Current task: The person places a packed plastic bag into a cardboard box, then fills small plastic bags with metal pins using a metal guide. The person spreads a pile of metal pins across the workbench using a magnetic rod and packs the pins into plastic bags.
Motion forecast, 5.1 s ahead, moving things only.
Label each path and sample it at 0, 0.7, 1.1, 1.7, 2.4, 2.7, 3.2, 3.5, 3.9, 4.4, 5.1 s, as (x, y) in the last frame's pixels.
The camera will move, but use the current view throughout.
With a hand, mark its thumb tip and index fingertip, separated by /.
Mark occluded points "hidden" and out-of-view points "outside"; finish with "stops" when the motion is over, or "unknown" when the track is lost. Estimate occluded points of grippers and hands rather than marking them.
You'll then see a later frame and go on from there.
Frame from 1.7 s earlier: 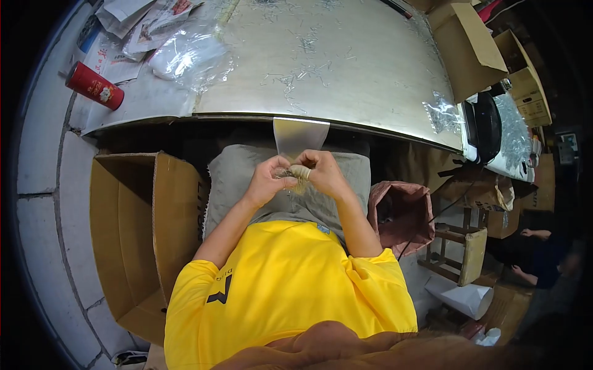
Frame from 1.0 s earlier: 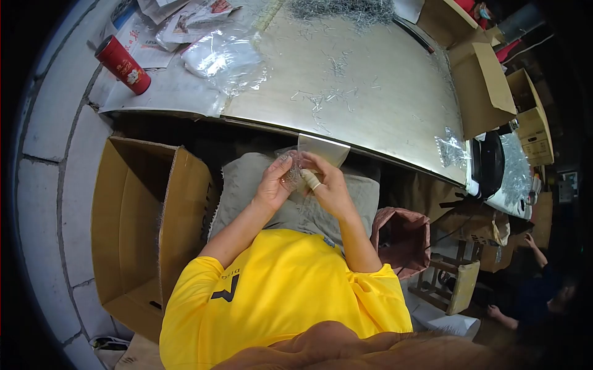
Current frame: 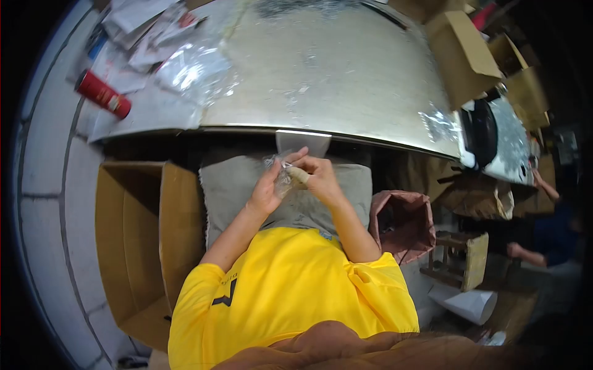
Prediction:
small clear plastic bag: (283, 174) (434, 122) (439, 124) stops
small clear plastic bag: hidden hidden hidden (217, 88) (253, 114) (253, 116) (295, 191) (302, 201) (300, 182) (298, 191) (302, 197)
small batch of loose metal pins: (296, 92) (296, 92) (296, 92) (301, 84) (306, 82) (304, 89) (318, 101) (318, 101) (322, 100) (309, 117) hidden
left hand: (273, 157)/(298, 152) (290, 173)/(304, 174) (286, 168)/(282, 148) (238, 107)/(218, 87) (248, 126)/(250, 116) (247, 116)/(245, 121) (288, 176)/(291, 175) (287, 195)/(280, 192) (288, 173)/(285, 166) (284, 166)/(297, 166) (290, 192)/(301, 185)
right hand: (291, 171)/(288, 168) (438, 126)/(438, 124) (378, 89)/(389, 81) (296, 77)/(292, 61) (272, 56)/(272, 41) (303, 95)/(301, 75) (299, 182)/(296, 179) (313, 194)/(313, 192) (271, 103)/(263, 87) (298, 99)/(299, 81) (314, 185)/(307, 172)

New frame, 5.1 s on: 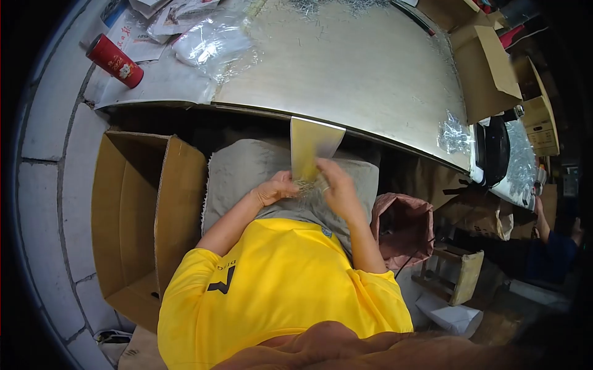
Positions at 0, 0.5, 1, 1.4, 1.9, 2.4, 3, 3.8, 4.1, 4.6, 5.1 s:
small clear plastic bag: (308, 188) (302, 192) (427, 142) (450, 134) stops
small clear plastic bag: hidden hidden hidden hidden hidden hidden hidden hidden (238, 54) (256, 74) (259, 94)
small batch of loose metal pins: hidden hidden hidden hidden hidden hidden (390, 67) (341, 73) (337, 75) (331, 78) (324, 82)
left hand: (297, 181)/(309, 176) (299, 176)/(310, 182) (289, 150)/(306, 152) (305, 149)/(316, 154) (285, 78)/(289, 70) (293, 78)/(298, 73) (296, 80)/(298, 75) (259, 75)/(243, 53) (263, 71)/(246, 52) (275, 101)/(257, 77) (265, 102)/(266, 101)
right hand: (323, 178)/(318, 163) (317, 175)/(316, 164) (437, 142)/(440, 142) (442, 135)/(455, 125) (446, 54)/(454, 51) (399, 49)/(406, 39) (406, 59)/(418, 57) (335, 63)/(349, 47) (313, 26)/(330, 14) (255, 22)/(260, 7) (316, 75)/(321, 57)

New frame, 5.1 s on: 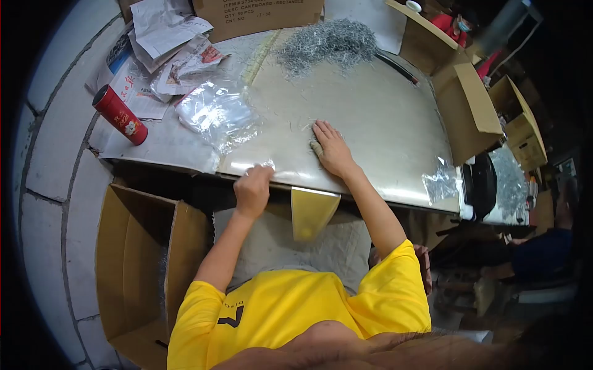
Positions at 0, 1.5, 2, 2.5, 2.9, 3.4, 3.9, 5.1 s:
small clear plastic bag: (262, 168) (307, 236) (300, 243) (306, 249) (303, 245) (302, 249) (297, 257) (425, 176)
small batch of loose metal pins: (320, 151) (330, 174) (312, 188) hidden hidden hidden hidden hidden
left hand: (268, 175)/(268, 174) (296, 226)/(293, 220) (280, 218)/(293, 225) (294, 233)/(309, 234) (302, 256)/(308, 241) (296, 260)/(306, 244) (305, 255)/(307, 251) (310, 234)/(320, 236)
right hand: (312, 144)/(315, 126) (319, 156)/(314, 140) (309, 187)/(311, 170) (329, 233)/(324, 222) (316, 218)/(315, 199) (321, 242)/(314, 227) (309, 249)/(303, 242) (432, 183)/(433, 184)

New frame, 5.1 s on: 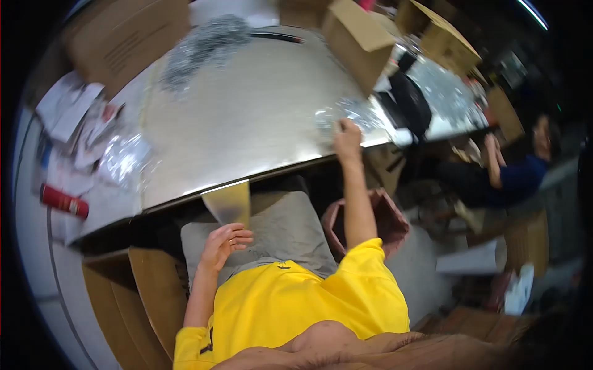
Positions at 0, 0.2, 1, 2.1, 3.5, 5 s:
small clear plastic bag: (333, 122) (340, 126) (345, 125) stops
small clear plastic bag: hidden hidden hidden (144, 159) (239, 249) (243, 241)
large tangled pile of metal pins: (206, 46) (206, 46) (196, 46) (231, 57) stops
small batch of loose metal pins: hidden hidden hidden (177, 111) (227, 148) (236, 239)
left hand: (229, 228)/(243, 226) (227, 231)/(237, 228) (176, 213)/(183, 207) (169, 173)/(150, 158) (231, 238)/(232, 239) (229, 239)/(241, 232)
right hand: (336, 124)/(339, 125) (339, 117)/(347, 111) (187, 45)/(189, 45) (157, 109)/(156, 96) (240, 242)/(240, 240) (244, 229)/(236, 222)

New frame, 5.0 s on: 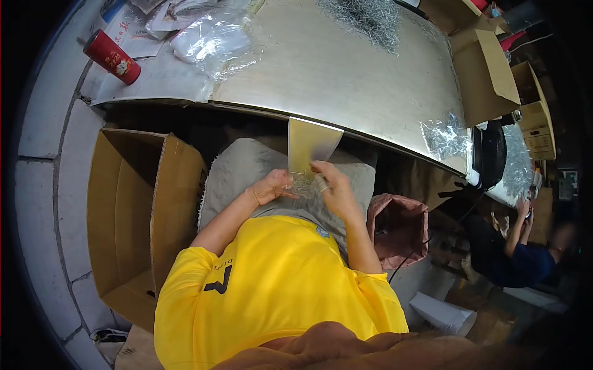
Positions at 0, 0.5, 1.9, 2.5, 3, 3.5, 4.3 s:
small clear plastic bag: (302, 186) (299, 183) (296, 184) (299, 188) (303, 198) (433, 134) (439, 140)
left hand: (291, 176)/(302, 175) (299, 185)/(303, 179) (295, 191)/(301, 179) (294, 196)/(303, 179) (300, 185)/(306, 184) (384, 197)/(392, 194) (374, 275)/(407, 250)
right hand: (319, 177)/(314, 166) (307, 134)/(303, 123) (337, 90)/(337, 74) (323, 179)/(318, 162) (312, 190)/(313, 173) (427, 134)/(433, 133) (383, 163)/(389, 156)

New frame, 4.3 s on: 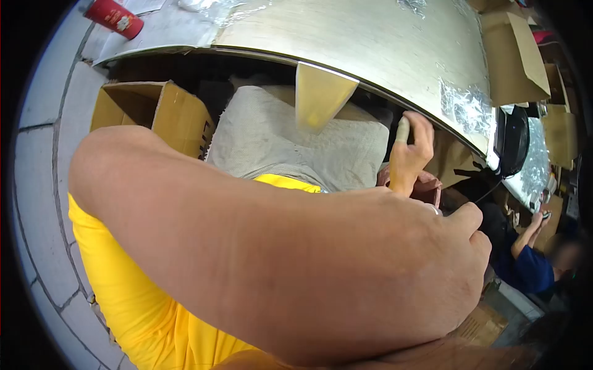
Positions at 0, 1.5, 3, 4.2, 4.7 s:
large tangled pile of metal pins: (412, 6) (412, 6) (412, 6) outside outside
metal scraper with black and red handle: outside outside outside (433, 26) (428, 24)
left hand: (383, 251)/(431, 222) (198, 167)/(206, 160) outside outside outside
right hand: (403, 120)/(410, 113) (367, 139)/(368, 136) outside (424, 10)/(429, 15) (424, 11)/(431, 15)

